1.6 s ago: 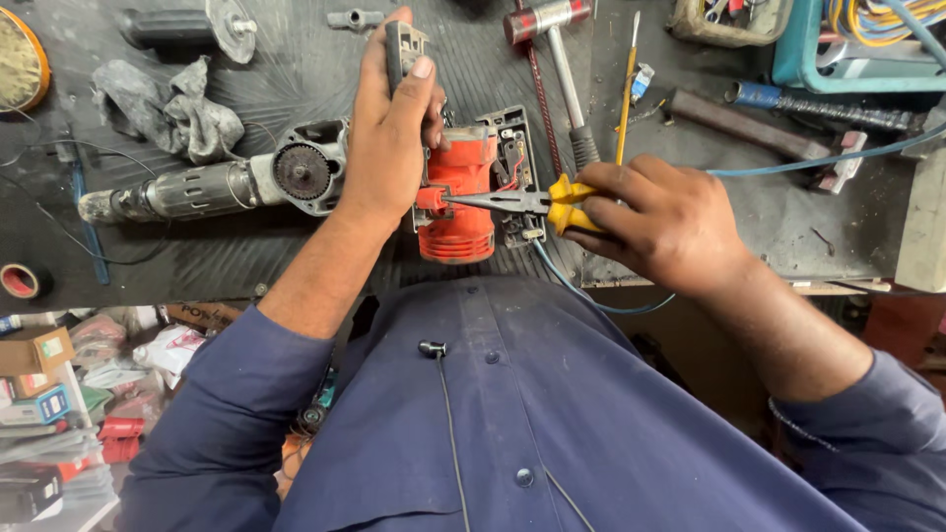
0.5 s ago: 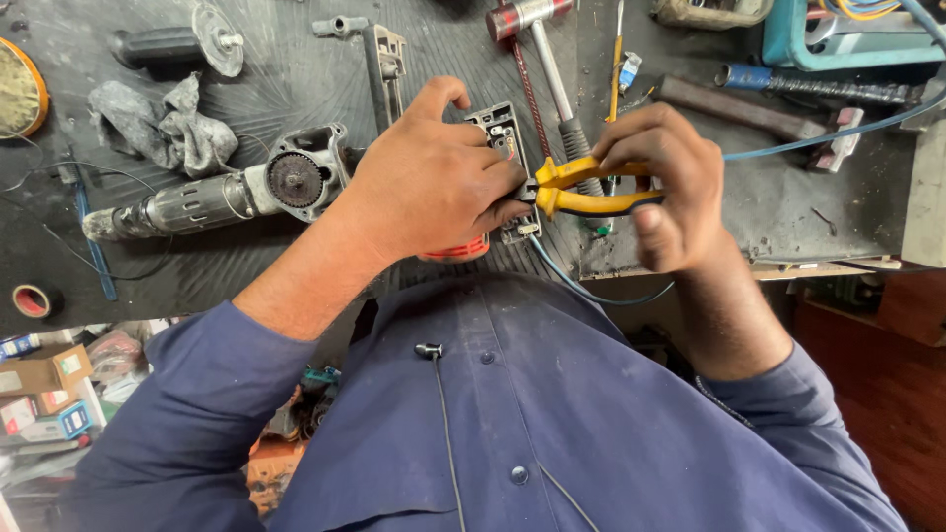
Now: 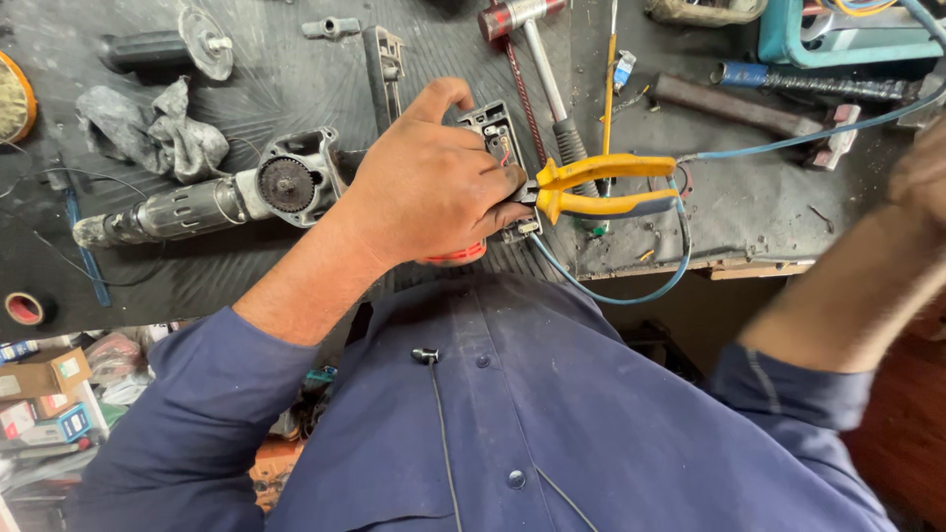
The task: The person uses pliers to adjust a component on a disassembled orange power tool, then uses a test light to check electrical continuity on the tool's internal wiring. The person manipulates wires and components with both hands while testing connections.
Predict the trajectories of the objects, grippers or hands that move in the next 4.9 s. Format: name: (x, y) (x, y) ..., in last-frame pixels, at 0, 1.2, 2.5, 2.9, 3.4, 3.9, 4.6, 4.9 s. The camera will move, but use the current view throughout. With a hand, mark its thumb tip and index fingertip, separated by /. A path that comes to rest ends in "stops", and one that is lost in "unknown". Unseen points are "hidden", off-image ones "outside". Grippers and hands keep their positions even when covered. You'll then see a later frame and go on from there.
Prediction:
yellow-handled needle-nose pliers: (562, 189) (613, 121) (631, 127) stops
orange motor housing: (455, 251) (455, 251) (434, 216) (441, 211) (462, 209) (433, 212) stops
grey plastic handle cover: (384, 89) (328, 123) (443, 137) (434, 140) (430, 141) (365, 170) stops
handle half with switch and wiring: (503, 160) (503, 160) (491, 124) (496, 120) (506, 116) (479, 135) stops
left hand: (523, 216)/(500, 187) (331, 187)/(309, 169) (440, 228)/(428, 204) (424, 226)/(412, 212) (462, 187)/(396, 115) (374, 153)/(367, 117) (367, 112)/(373, 107) (373, 113)/(378, 110)

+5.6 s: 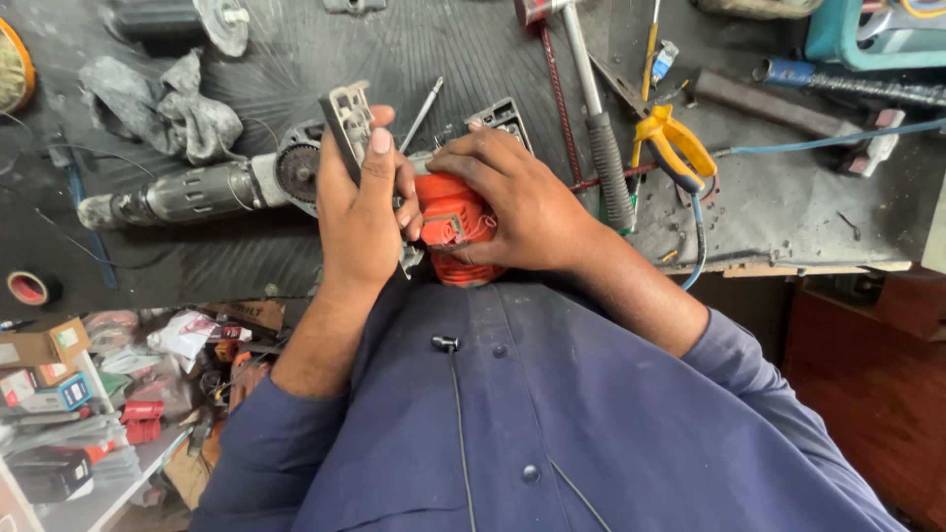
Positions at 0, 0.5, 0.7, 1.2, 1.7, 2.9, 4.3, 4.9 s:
orange motor housing: (455, 219) (458, 218) (458, 218) (460, 230) (465, 250) (440, 226) stops
grey plastic handle cover: (370, 170) (357, 180) (349, 191) (356, 178) (398, 220) (275, 261) (374, 315) (520, 238)
left hand: (375, 135)/(386, 119) (394, 193)/(384, 135) (385, 188)/(374, 142) (375, 185)/(371, 152) (426, 241)/(415, 200) (198, 280)/(263, 232) (331, 414)/(354, 413) unknown
right hand: (456, 250)/(434, 161) (461, 249)/(443, 161) (461, 251)/(441, 164) (458, 266)/(436, 183) (453, 296)/(425, 231) (405, 337)/(387, 282) (420, 377)/(411, 301) (485, 352)/(507, 306)

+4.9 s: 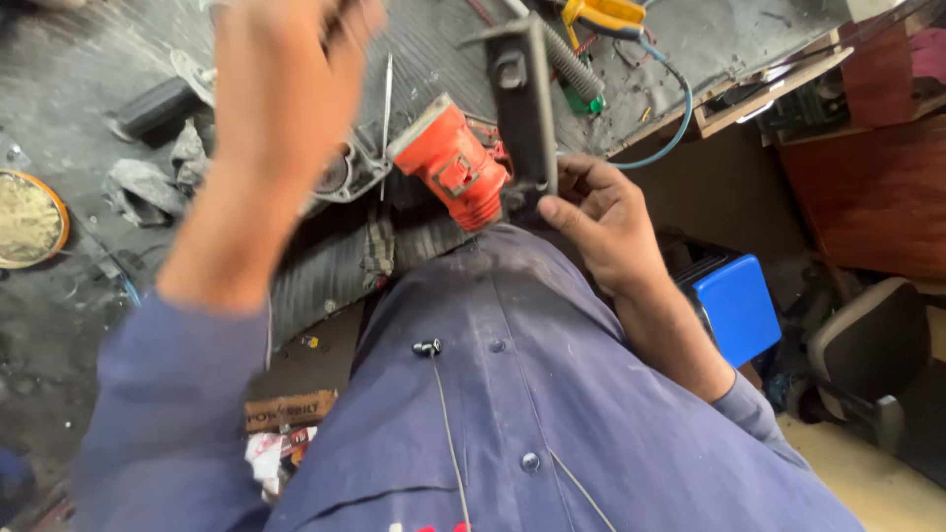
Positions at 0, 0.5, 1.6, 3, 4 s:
orange motor housing: (451, 163) (451, 163) (451, 163) (427, 137) (412, 123)
grey plastic handle cover: (523, 115) (548, 93) hidden (397, 35) (397, 35)
handle half with switch and wiring: (495, 145) (495, 145) (521, 123) (502, 77) (510, 101)
right hand: (543, 202)/(542, 162) (566, 164)/(564, 129) (552, 157)/(557, 112) (553, 93)/(538, 34) (551, 152)/(553, 134)

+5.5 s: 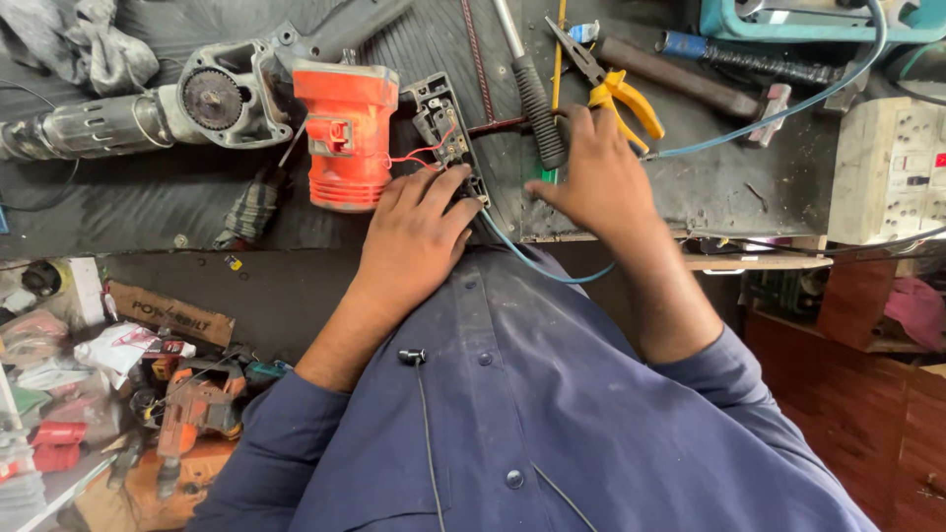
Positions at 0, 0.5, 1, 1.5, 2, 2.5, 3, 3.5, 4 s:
handle half with switch and wiring: (446, 139) (451, 134) (452, 133) (452, 133) (452, 133) (461, 177) (459, 193) (444, 182) (448, 180)
screwdriver with cloth-wrapped red handle: (270, 180) (270, 180) (267, 162) (207, 222) (291, 220) (498, 215) (464, 173) (503, 212) (532, 221)
green-handled screwdriver with yellow shaft: (556, 81) (570, 78) (585, 73) stops
left hand: (463, 231)/(475, 200) (449, 230)/(466, 203) (277, 206)/(249, 176) (200, 255)/(176, 207) (307, 187)/(311, 87) (423, 117)/(423, 115) (468, 179)/(463, 170) (434, 202)/(429, 175) (431, 179)/(430, 171)
right hand: (536, 177)/(572, 111) (580, 159)/(589, 110) (543, 135)/(546, 95) (521, 152)/(525, 106) (394, 177)/outside (641, 196)/(565, 185) (539, 138)/(489, 155) (591, 177)/(529, 182) (586, 186)/(525, 206)

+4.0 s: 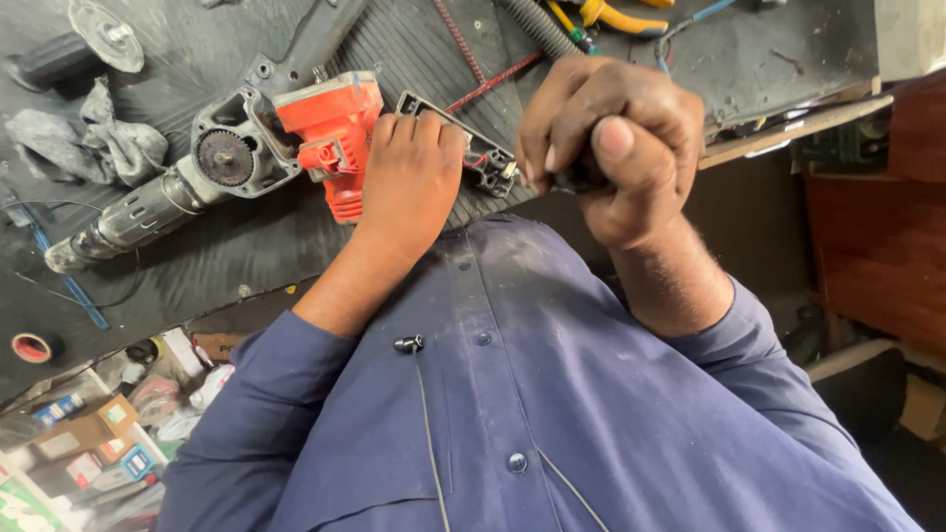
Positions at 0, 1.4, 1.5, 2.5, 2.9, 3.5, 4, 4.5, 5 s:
handle half with switch and wiring: (467, 148) (480, 149) (476, 144) (458, 151) (446, 147) (470, 160) (462, 167) (462, 181) (463, 188)
screwdriver with cloth-wrapped red handle: (576, 171) (643, 75) (617, 81) (535, 151) (513, 171) (483, 152) (434, 138) (445, 144) (454, 149)
left hand: (452, 152)/(448, 145) (472, 100)/(479, 86) (460, 158)/(452, 132) (449, 154)/(450, 147) (445, 153)/(438, 143) (460, 161)/(459, 156) (443, 154)/(461, 154) (453, 169)/(451, 160) (469, 174)/(464, 159)
right hand: (618, 122)/(560, 155) outside/(749, 11) outside/(716, 35) (550, 100)/(518, 149) (510, 126)/(489, 171) (504, 113)/(466, 139) (454, 46)/(445, 45) unknown

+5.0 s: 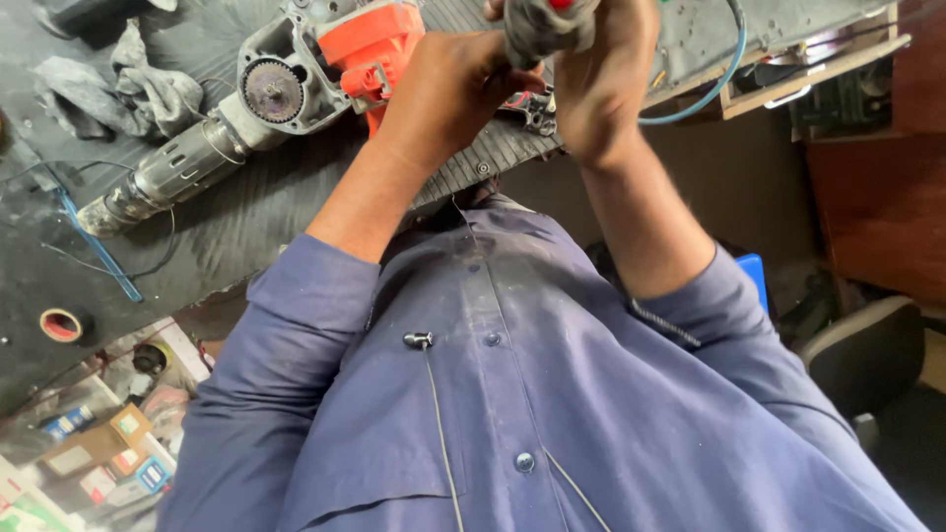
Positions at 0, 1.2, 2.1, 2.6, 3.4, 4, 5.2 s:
handle half with switch and wiring: (525, 106) (535, 97) (529, 102) (533, 91) (532, 73) (526, 71) (520, 70)
screwdriver with cloth-wrapped red handle: (544, 27) (505, 66) (496, 44) (509, 29) (470, 36) (468, 61) (432, 27)
left hand: (538, 81)/(532, 66) (497, 95)/(492, 63) (492, 102)/(484, 83) (496, 97)/(501, 64) (531, 67)/(527, 45) (527, 73)/(523, 49) (526, 58)/(512, 49)
right hand: (505, 25)/outside (534, 70)/(534, 46) (524, 66)/(529, 37) (527, 60)/(524, 40) (523, 116)/(524, 87) (523, 108)/(522, 85) (521, 107)/(524, 87)

